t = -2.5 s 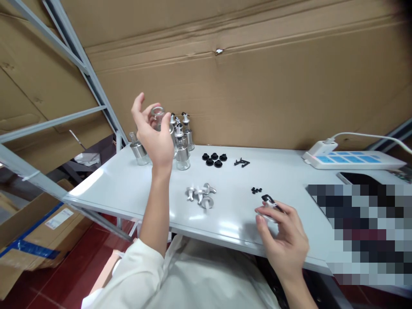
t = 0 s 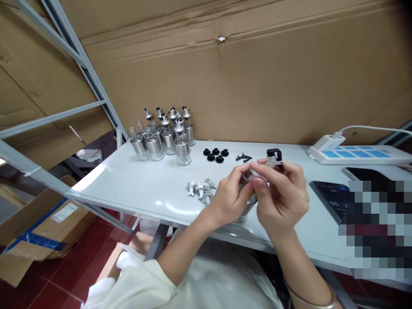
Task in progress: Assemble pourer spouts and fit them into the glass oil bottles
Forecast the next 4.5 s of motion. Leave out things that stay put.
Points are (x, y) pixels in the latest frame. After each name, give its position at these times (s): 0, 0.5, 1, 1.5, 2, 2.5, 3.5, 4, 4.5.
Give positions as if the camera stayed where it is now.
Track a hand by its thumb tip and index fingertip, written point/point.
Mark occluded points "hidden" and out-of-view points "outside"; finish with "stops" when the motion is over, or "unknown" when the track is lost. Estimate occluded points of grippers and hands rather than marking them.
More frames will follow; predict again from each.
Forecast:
silver pourer spout with black lever: (271, 162) (259, 167) (254, 168) (253, 170) (252, 169) (308, 167) (284, 194) (284, 199) (274, 197)
glass oil bottle with steel sleeve: (246, 191) (242, 196) (241, 197) (242, 197) (241, 195) (233, 185) (232, 171) stops
black rubber stopper: (220, 159) (220, 159) (220, 159) (220, 159) (220, 159) (220, 159) (209, 137) (235, 203) (245, 197)
left hand: (258, 182)/(259, 167) (254, 184)/(255, 167) (254, 186)/(246, 157) (262, 196)/(247, 167) (257, 195)/(243, 166) (243, 176)/(239, 155) (208, 140)/(206, 138) (232, 208)/(229, 197) (241, 204)/(241, 193)
right hand: (255, 178)/(254, 164) (242, 187)/(240, 173) (241, 187)/(237, 176) (238, 190)/(238, 180) (246, 186)/(238, 176) (294, 177)/(303, 162) (279, 204)/(280, 193) (275, 212)/(282, 197) (259, 207)/(271, 199)

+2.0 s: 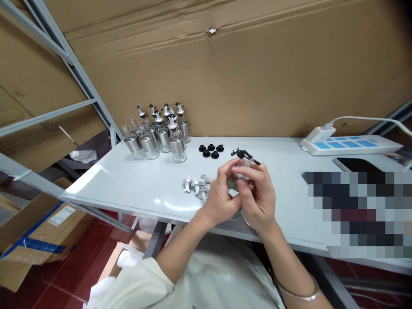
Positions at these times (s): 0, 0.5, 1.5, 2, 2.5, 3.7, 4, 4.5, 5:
silver pourer spout with black lever: (245, 163) (298, 158) (276, 186) (276, 191) (267, 189) (248, 188) (250, 187) (249, 190) (254, 192)
glass oil bottle with steel sleeve: (234, 189) (227, 179) (226, 166) stops
black rubber stopper: (215, 154) (215, 154) (203, 133) (229, 198) (239, 191) (234, 184) (236, 186) (234, 188) (239, 190)
left hand: (250, 188)/(236, 160) (236, 171)/(232, 149) (202, 136)/(199, 134) (227, 203)/(223, 192) (235, 198)/(234, 187) (230, 187)/(233, 182) (233, 190)/(236, 182) (235, 192)/(235, 185) (237, 195)/(238, 187)
right hand: (239, 180)/(231, 171) (285, 169)/(293, 154) (271, 196)/(272, 185) (267, 204)/(274, 189) (252, 200)/(263, 192) (246, 190)/(247, 182) (247, 191)/(253, 178) (246, 195)/(251, 177) (252, 191)/(256, 185)

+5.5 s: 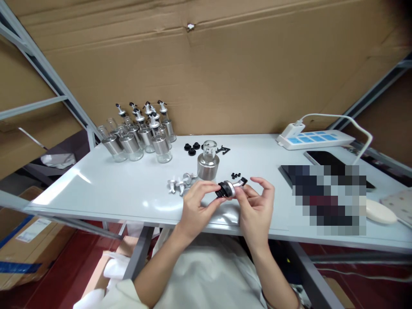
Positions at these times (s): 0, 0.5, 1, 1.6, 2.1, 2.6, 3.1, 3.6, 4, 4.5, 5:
silver pourer spout with black lever: (234, 186) (225, 180) (219, 184) (218, 181) (221, 182) (218, 186) (218, 190) (217, 189) (217, 188) (219, 187) (225, 183)
black rubber stopper: (223, 190) (220, 188) (219, 192) (219, 190) (223, 191) (219, 195) (219, 198) (219, 198) (219, 198) (221, 196) (225, 195)
left hand: (224, 196)/(220, 190) (219, 195)/(222, 192) (220, 194)/(223, 188) (218, 195)/(219, 182) (221, 196)/(222, 183) (219, 203)/(218, 189) (217, 207)/(216, 197) (217, 204)/(218, 194) (217, 202)/(216, 193) (217, 201)/(221, 192) (223, 198)/(228, 188)
right hand: (237, 186)/(247, 179) (221, 195)/(227, 186) (224, 192)/(218, 186) (223, 196)/(221, 186) (225, 195)/(223, 187) (222, 198)/(222, 195) (220, 201)/(221, 199) (221, 201)/(220, 197) (221, 200)/(220, 195) (223, 199)/(222, 194) (227, 193)/(224, 185)

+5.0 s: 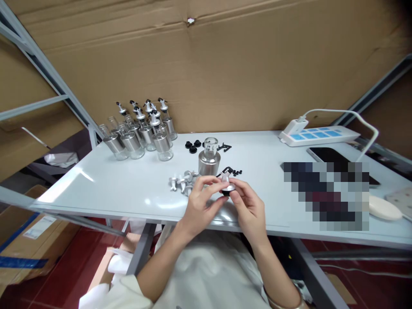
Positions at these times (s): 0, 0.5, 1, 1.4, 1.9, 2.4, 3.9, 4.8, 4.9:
silver pourer spout with black lever: (227, 180) (228, 179) (242, 179) (262, 171) (235, 141) (232, 147) (229, 156) (243, 158) (244, 158)
glass oil bottle with steel sleeve: (209, 161) (209, 161) (209, 161) (221, 172) (224, 179) (225, 182) (225, 185) (231, 185) (232, 185)
black rubber stopper: (227, 192) (226, 190) (237, 187) (251, 173) (229, 153) (230, 159) (226, 168) (240, 171) (240, 171)
left hand: (224, 195)/(230, 185) (223, 194)/(228, 180) (217, 178)/(213, 155) (225, 184)/(222, 173) (231, 192)/(223, 174) (232, 196)/(220, 169) (235, 202)/(219, 165) (242, 201)/(227, 169) (241, 202)/(227, 172)
right hand: (229, 190)/(225, 182) (229, 190)/(225, 183) (236, 190)/(243, 184) (251, 175)/(268, 180) (239, 152)/(243, 150) (221, 173)/(236, 156) (219, 169)/(226, 169) (231, 177)/(245, 168) (230, 178)/(244, 167)

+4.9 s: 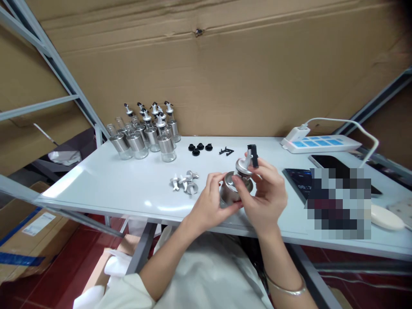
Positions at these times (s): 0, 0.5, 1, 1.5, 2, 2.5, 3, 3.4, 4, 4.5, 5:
silver pourer spout with black lever: (247, 160) (244, 163) (246, 163) (248, 163) (243, 164) (139, 124) stops
glass oil bottle with steel sleeve: (234, 187) (232, 188) (233, 188) (235, 187) (228, 189) (150, 152) (149, 145) stops
bare silver pourer spout: (192, 188) (192, 188) (192, 188) (192, 188) (192, 188) (192, 188) (192, 188) (192, 188) (192, 188) (193, 191) (220, 190)
left hand: (243, 204)/(230, 174) (244, 206)/(229, 174) (245, 207)/(230, 174) (244, 209)/(228, 171) (241, 203)/(227, 173) (155, 147)/(143, 138) (156, 144)/(146, 136) (155, 148)/(140, 135) (194, 191)/(194, 179) (191, 184)/(194, 184) (219, 201)/(221, 193)
right hand: (233, 180)/(247, 170) (234, 181)/(241, 175) (233, 177)/(254, 170) (237, 175)/(233, 172) (238, 180)/(229, 163) (230, 190)/(224, 175) (222, 192)/(217, 180) (218, 193)/(214, 182) (210, 199)/(206, 191) (211, 199)/(207, 191) (220, 197)/(213, 196)

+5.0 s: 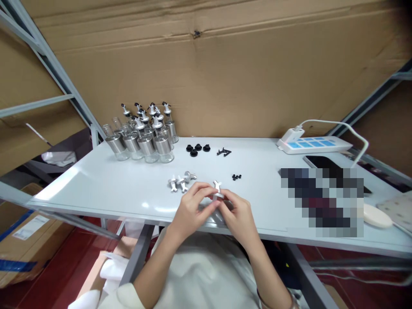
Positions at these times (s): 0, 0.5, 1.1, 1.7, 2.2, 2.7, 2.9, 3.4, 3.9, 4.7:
tiny black spout cap: (234, 179) (234, 179) (234, 179) (234, 179) (234, 179) (234, 179) (234, 179) (234, 180) (230, 190) (224, 201)
left hand: (217, 201)/(219, 194) (215, 198)/(216, 190) (216, 201)/(217, 192) (206, 193)/(219, 191) (218, 202)/(222, 187) (219, 203)/(222, 191) (218, 203)/(222, 192) stops
right hand: (218, 197)/(211, 197) (221, 193)/(216, 189) (218, 195)/(216, 192) (215, 199)/(213, 195) (224, 194)/(221, 191) (221, 196)/(218, 194) (223, 194)/(218, 192) (230, 187)/(231, 180) (234, 190)/(229, 192) (230, 193)/(225, 192)

